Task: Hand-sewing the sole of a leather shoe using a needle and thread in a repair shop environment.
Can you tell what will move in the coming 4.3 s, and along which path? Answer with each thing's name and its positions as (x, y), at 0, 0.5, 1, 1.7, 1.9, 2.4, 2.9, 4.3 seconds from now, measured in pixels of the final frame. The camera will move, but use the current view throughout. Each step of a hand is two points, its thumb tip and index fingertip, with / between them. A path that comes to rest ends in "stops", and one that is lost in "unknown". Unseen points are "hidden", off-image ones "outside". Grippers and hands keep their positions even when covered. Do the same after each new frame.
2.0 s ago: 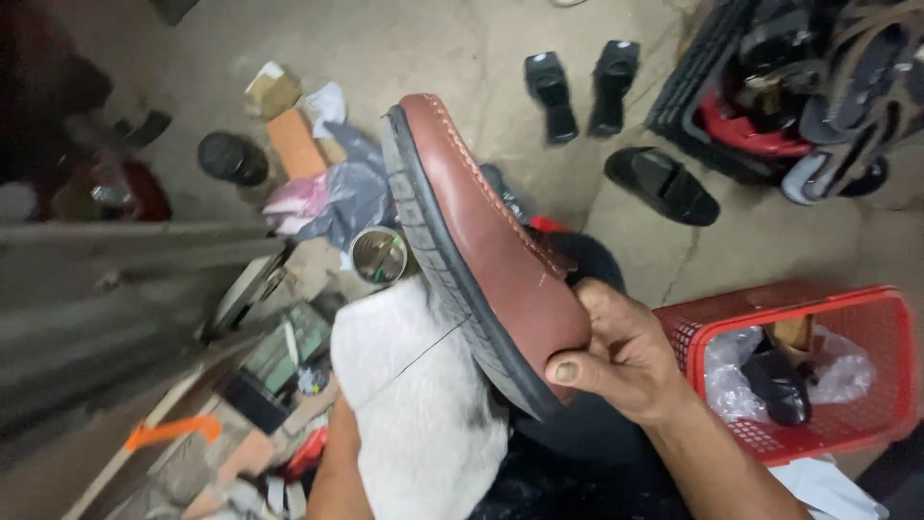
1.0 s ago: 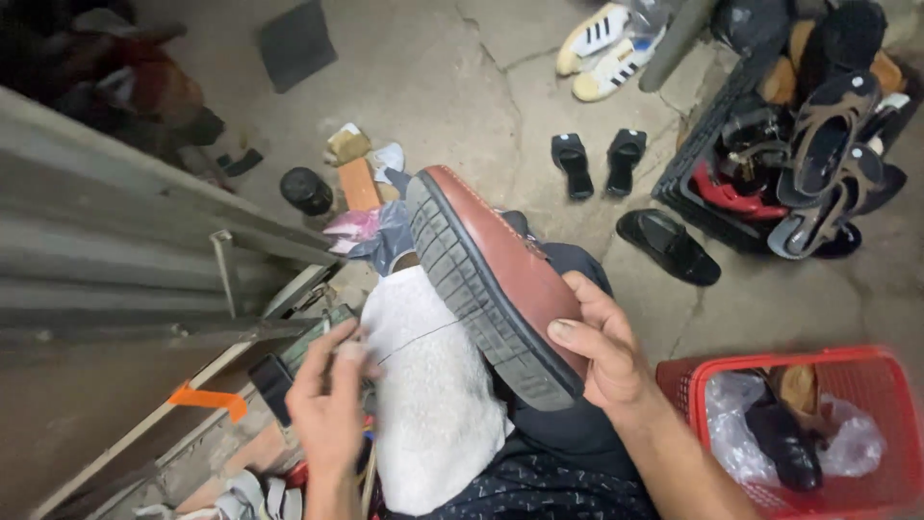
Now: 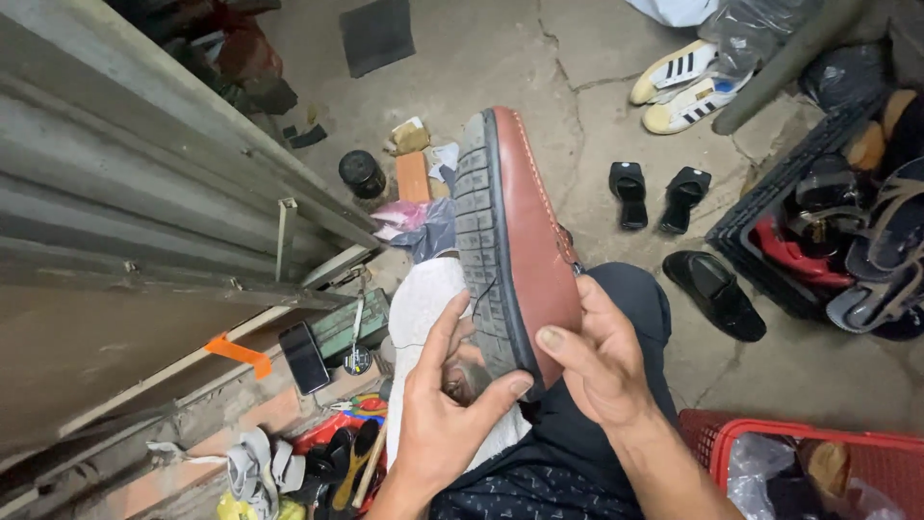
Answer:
brown leather loafer: (515, 253) (531, 220) (609, 203) (654, 206) (663, 209) (651, 214) (642, 219) (732, 240)
wooden-handled sewing awl: (459, 383) (415, 352) (414, 338) (536, 284) (541, 282) (543, 288) (549, 290) (556, 332)
black sewing thread: (479, 296) (489, 243) (527, 222) (548, 228) (550, 230) (545, 247) (541, 250) (451, 297)
left hand: (523, 380)/(465, 295) (470, 331)/(434, 268) (457, 338)/(441, 289) (494, 329)/(524, 280) (501, 331)/(528, 278) (470, 344)/(532, 285) (480, 329)/(539, 284) (552, 355)/(568, 298)
right hand: (547, 328)/(538, 286) (528, 280)/(517, 238) (565, 275)/(579, 218) (575, 288)/(589, 256) (574, 289)/(581, 269) (575, 302)/(584, 280) (583, 303)/(596, 266) (591, 308)/(598, 303)

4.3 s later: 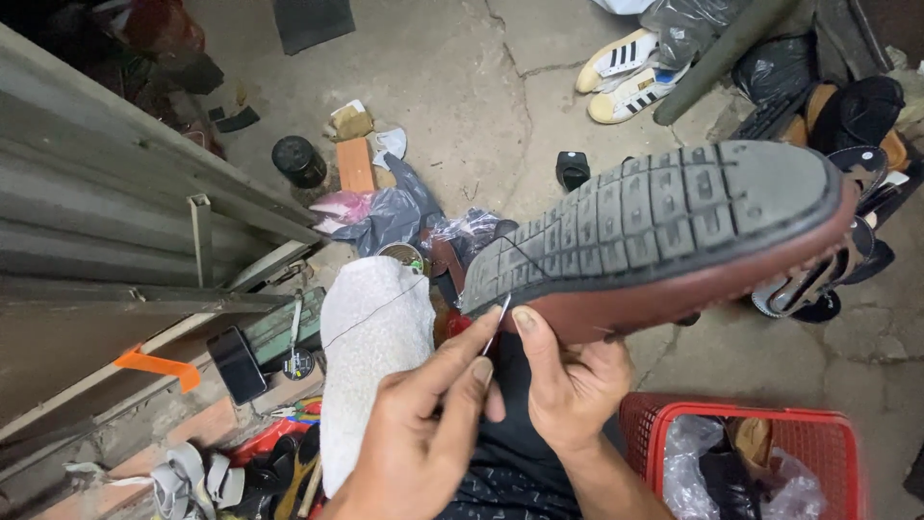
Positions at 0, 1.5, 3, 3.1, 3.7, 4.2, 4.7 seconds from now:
brown leather loafer: (664, 243) (614, 223) (427, 334) (427, 334) (465, 297) (442, 316) (449, 316)
wooden-handled sewing awl: (487, 347) (451, 378) hidden hidden hidden (339, 381) (349, 376)
black sewing thread: (378, 308) (372, 311) (326, 335) (335, 336) (321, 337) (312, 334) (313, 331)
left hand: (481, 372)/(499, 310) (459, 351)/(495, 320) (394, 340)/(424, 316) (393, 344)/(424, 322) (381, 338)/(406, 325) (382, 375)/(370, 308) (395, 372)/(385, 315)
right hand: (527, 314)/(534, 309) (528, 309)/(543, 288) (565, 352)/(583, 299) (534, 359)/(549, 298) (462, 377)/(470, 317) (471, 402)/(467, 326) (487, 403)/(476, 325)

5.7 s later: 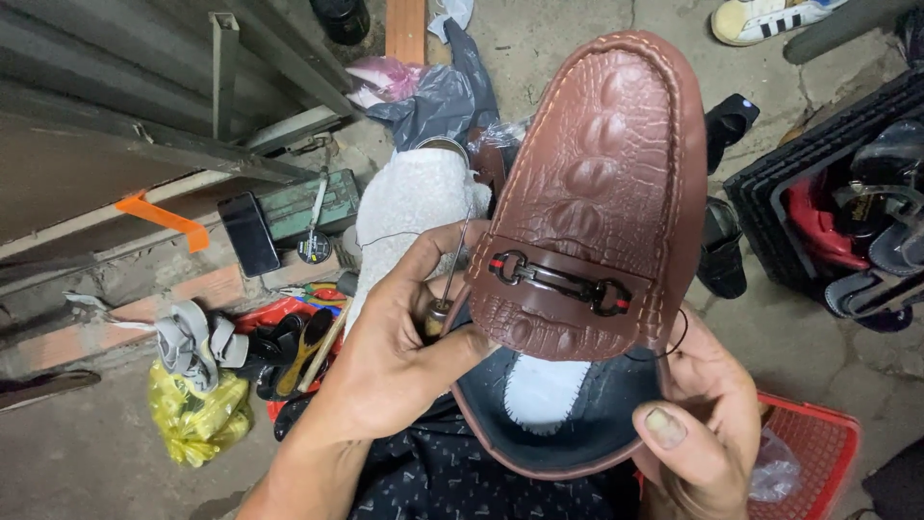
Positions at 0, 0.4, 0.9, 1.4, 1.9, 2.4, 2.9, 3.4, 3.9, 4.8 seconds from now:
brown leather loafer: (580, 263) (580, 261) (561, 271) (560, 261) (553, 275) (574, 259) (519, 257) (510, 227) (543, 257) (555, 225)
wooden-handled sewing awl: (440, 303) (443, 303) (448, 312) (451, 307) (450, 309) (443, 361) (447, 392) (459, 378) (471, 365) (424, 326)
black sewing thread: (390, 237) (393, 236) (398, 236) (400, 235) (399, 235) (400, 234) (411, 236) (405, 234) (420, 233) (420, 235)
left hand: (502, 326)/(496, 231) (506, 327)/(499, 229) (522, 334)/(513, 221) (510, 331)/(499, 224) (497, 309)/(496, 224) (464, 291)/(491, 230) (473, 337)/(495, 254) (525, 344)/(449, 238) (529, 373)/(481, 262) (478, 315)/(483, 285)
right hand: (650, 411)/(616, 294) (654, 409)/(620, 292) (623, 400)/(597, 297) (646, 363)/(606, 279) (649, 335)/(594, 266) (643, 317)/(617, 309) (562, 302)/(565, 247) (565, 329)/(548, 275) (561, 309)/(554, 260) (570, 304)/(560, 272)

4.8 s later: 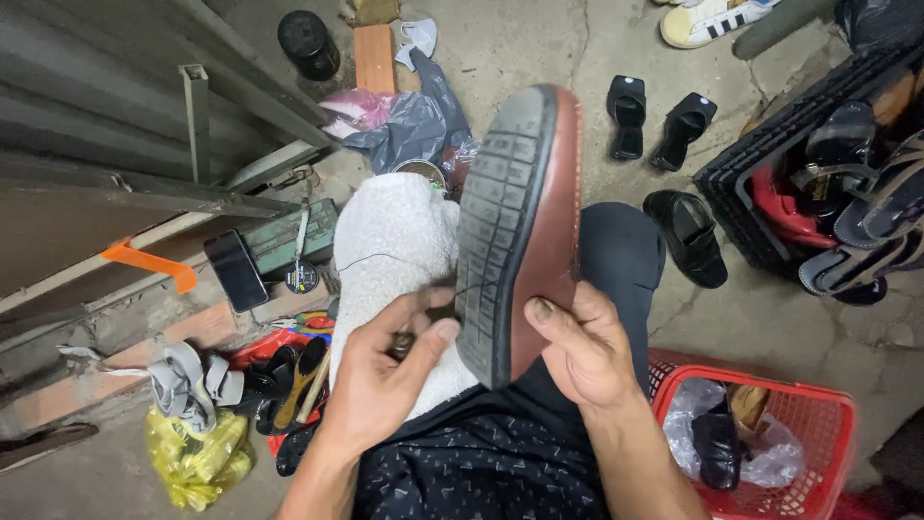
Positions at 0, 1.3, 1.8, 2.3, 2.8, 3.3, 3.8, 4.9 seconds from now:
brown leather loafer: (517, 235) (547, 229) (529, 247) (534, 258) (522, 251) (523, 288) (505, 300) (512, 292)
wooden-handled sewing awl: (400, 344) (406, 327) (410, 314) (427, 347) (419, 347) (335, 328) (398, 328) (386, 380)
black sewing thread: (390, 257) (399, 249) (398, 249) (399, 248) (397, 248) (403, 251) (417, 281) (418, 283)
small glue bottle with red cap: hidden hidden hidden hidden hidden (694, 362) hidden (439, 379)
left hand: (450, 327)/(455, 299) (480, 354)/(451, 265) (450, 303)/(459, 270) (445, 308)/(471, 284) (472, 353)/(468, 295) (381, 311)/(391, 296) (435, 330)/(429, 301) (422, 385)/(433, 363)
right hand: (539, 309)/(526, 279) (534, 307)/(529, 252) (517, 303)/(511, 257) (497, 327)/(492, 303) (538, 305)/(537, 255) (547, 319)/(537, 290) (484, 355)/(484, 336) (484, 404)/(474, 380)

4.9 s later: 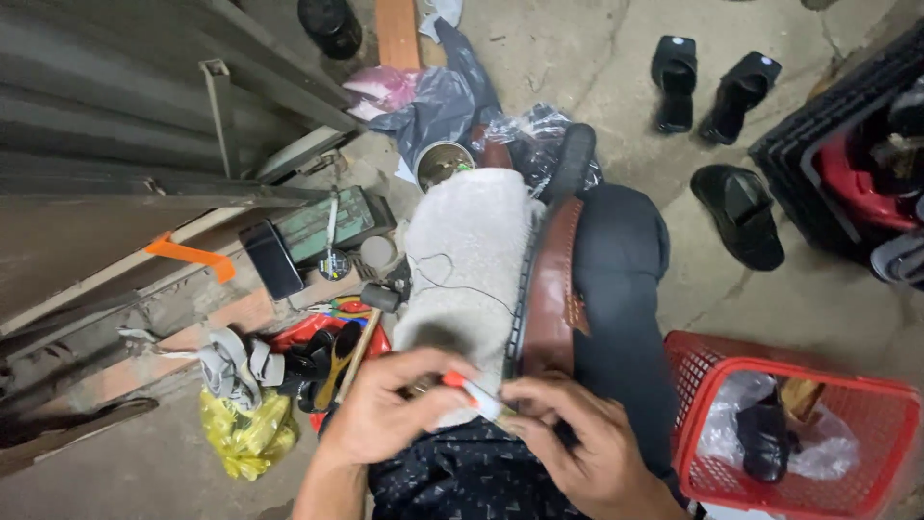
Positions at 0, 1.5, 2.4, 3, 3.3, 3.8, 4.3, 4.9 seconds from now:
brown leather loafer: (550, 296) (602, 276) (578, 290) (563, 300) (567, 295) stops
wooden-handled sewing awl: (420, 387) (421, 282) (502, 291) (530, 307) (522, 304) hidden hidden hidden
black sewing thread: (450, 286) (492, 273) (454, 275) (456, 283) (458, 281) (480, 282) (473, 276) (452, 266)
small glue bottle with red cap: (475, 394) (362, 217) stops
left hand: (457, 393)/(467, 370) (462, 271)/(453, 230) (502, 329)/(508, 274) (488, 340)/(521, 308) (485, 340)/(522, 308) (497, 341)/(539, 301) (499, 330)/(552, 298) (534, 301)/(574, 293)
right hand: (521, 414)/(510, 387) (625, 326)/(616, 287) (583, 316)/(562, 294) (571, 332)/(563, 310) (569, 322)/(557, 321) (553, 333)/(559, 347) (566, 327)/(574, 334) (574, 329)/(569, 323)

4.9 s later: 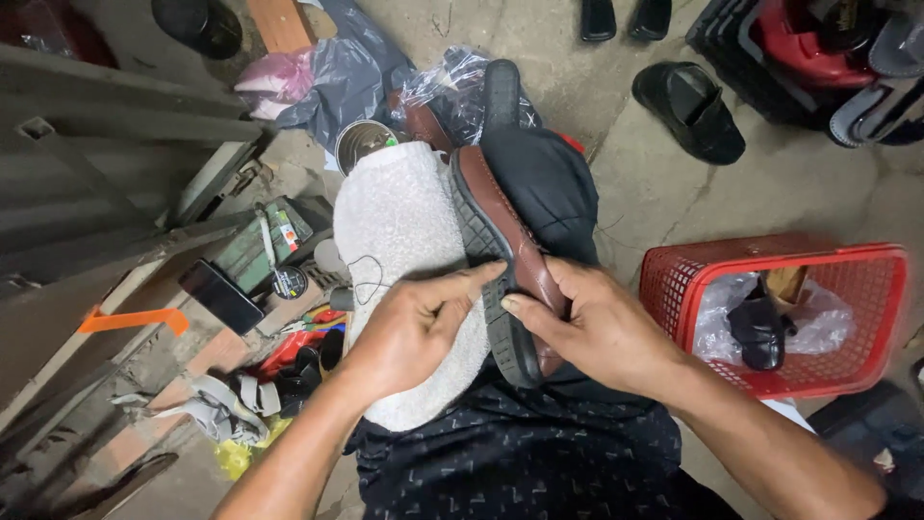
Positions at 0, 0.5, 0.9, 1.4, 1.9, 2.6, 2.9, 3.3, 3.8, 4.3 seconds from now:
brown leather loafer: (505, 267) (432, 267) (483, 264) (485, 263) (482, 263) (487, 262) (489, 263) (489, 267) (504, 268) (484, 257)
wooden-handled sewing awl: hidden (385, 267) (432, 267) (438, 265) (440, 265) (438, 260) (427, 269) (305, 312) (382, 298) (355, 312)
black sewing thread: (368, 279) (506, 280) (431, 270) (347, 258) hidden hidden hidden (396, 283) (423, 287) (425, 276)
left hand: (467, 292)/(508, 271) (376, 281)/(392, 263) (416, 281)/(429, 268) (429, 277)/(445, 276) (434, 267)/(453, 267) (440, 267)/(433, 278) (447, 279)/(402, 294) (343, 314)/(309, 318) (368, 285)/(388, 329) (401, 304)/(398, 288)
right hand: (520, 306)/(517, 298) (549, 307)/(519, 291) (604, 359)/(584, 364) (513, 274)/(496, 244) (506, 291)/(477, 255) (525, 294)/(487, 252) (526, 280)/(493, 278) (528, 311)/(511, 272) (641, 320)/(648, 264) (470, 334)/(474, 260)

